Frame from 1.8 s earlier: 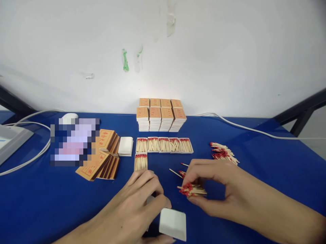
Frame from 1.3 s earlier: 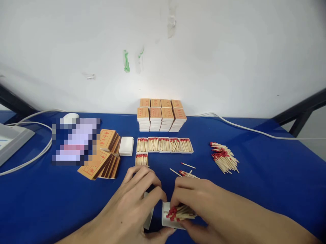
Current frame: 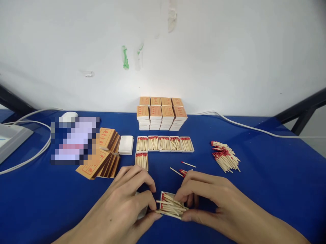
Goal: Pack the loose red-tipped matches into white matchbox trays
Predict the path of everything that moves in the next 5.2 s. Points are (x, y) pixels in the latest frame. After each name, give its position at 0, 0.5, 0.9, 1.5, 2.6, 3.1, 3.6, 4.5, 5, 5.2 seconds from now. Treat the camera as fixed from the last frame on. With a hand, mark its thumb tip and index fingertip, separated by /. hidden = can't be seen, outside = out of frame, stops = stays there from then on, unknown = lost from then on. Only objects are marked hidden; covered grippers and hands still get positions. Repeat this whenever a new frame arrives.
single red-tipped match: (176, 171) (176, 171) (176, 171) (176, 171) (176, 171) (176, 171) (176, 171) (170, 177) (183, 191) (183, 185)
single red-tipped match: hidden hidden hidden hidden (153, 205) (157, 210) (162, 211) (175, 215) hidden hidden
left hand: (153, 202)/(152, 212) (166, 198)/(170, 209) (171, 210)/(169, 193) (164, 200)/(173, 209) (145, 200)/(146, 214) (144, 208)/(148, 211) (155, 204)/(164, 212) (170, 204)/(173, 189) (176, 206)/(179, 200) (176, 208)/(180, 200)
right hand: (177, 218)/(177, 211) (177, 217)/(176, 205) (181, 218)/(177, 198) (175, 216)/(178, 205) (188, 173)/(185, 171) (188, 174)/(186, 180) (189, 176)/(190, 186) (172, 171)/(174, 178) (174, 186)/(182, 182) (176, 180)/(172, 171)

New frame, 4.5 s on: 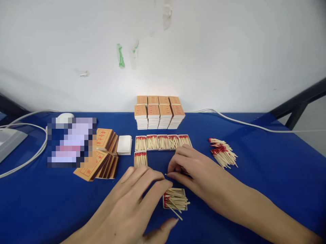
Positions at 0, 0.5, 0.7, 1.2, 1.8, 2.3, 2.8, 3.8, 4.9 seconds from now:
white matchbox tray: (175, 199) (174, 202) (174, 200) (174, 201) (172, 200) (172, 200) (171, 201) (170, 202) (170, 207)
large bunch of red-tipped matches: (176, 200) (175, 202) (176, 200) (175, 202) (174, 200) (174, 201) (171, 202) (171, 202) (170, 207)
small bunch of red-tipped matches: hidden hidden hidden (184, 169) (188, 171) (185, 179) (170, 196) hidden hidden
single red-tipped match: (169, 176) (181, 189) (182, 183) (173, 191) hidden hidden hidden hidden hidden
left hand: (169, 202)/(172, 187) (175, 204)/(178, 197) (175, 205)/(179, 198) (161, 205)/(173, 191) (160, 204)/(171, 193) (158, 208)/(170, 190) (161, 205)/(169, 194) (161, 208)/(171, 196) (163, 214)/(174, 200)
right hand: (171, 169)/(173, 176) (173, 184)/(181, 180) (174, 178)/(170, 169) (176, 187)/(175, 197) (187, 170)/(187, 170) (193, 183)/(184, 188) (178, 195)/(179, 209) (173, 216)/(176, 204) (174, 211)/(176, 198)

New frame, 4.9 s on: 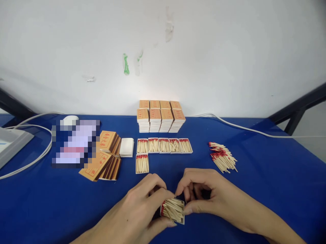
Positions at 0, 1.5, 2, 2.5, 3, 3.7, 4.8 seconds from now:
white matchbox tray: (173, 210) (173, 206) (173, 202) (174, 205) (175, 202) (179, 196) (178, 191)
large bunch of red-tipped matches: (173, 210) (173, 206) (173, 202) (174, 205) (175, 202) (179, 196) (178, 191)
left hand: (164, 218)/(176, 203) (164, 209)/(171, 199) (166, 203)/(170, 193) (158, 211)/(170, 194) (159, 212)/(172, 181) (156, 214)/(164, 164) (161, 210)/(166, 167)
right hand: (177, 213)/(178, 201) (175, 202)/(176, 208) (183, 188)/(174, 182) (174, 175)/(172, 185) (176, 205)/(171, 197) (181, 204)/(172, 191) (182, 197)/(175, 190)

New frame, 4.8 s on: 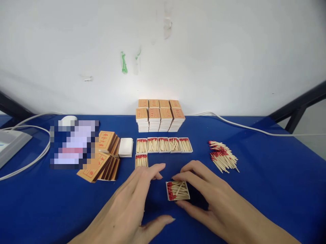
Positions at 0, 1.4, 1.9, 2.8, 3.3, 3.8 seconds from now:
white matchbox tray: (178, 190) (179, 188) (177, 183) (161, 171) (155, 164) (154, 162)
large bunch of red-tipped matches: (178, 190) (179, 188) (177, 183) (161, 171) (155, 164) (154, 162)
left hand: (160, 210)/(165, 167) (160, 194)/(162, 168) unknown
right hand: (182, 197)/(174, 190) (180, 192)/(172, 188) (178, 192)/(170, 177) (164, 179)/(157, 159) (162, 173)/(154, 153) (161, 170)/(152, 152)

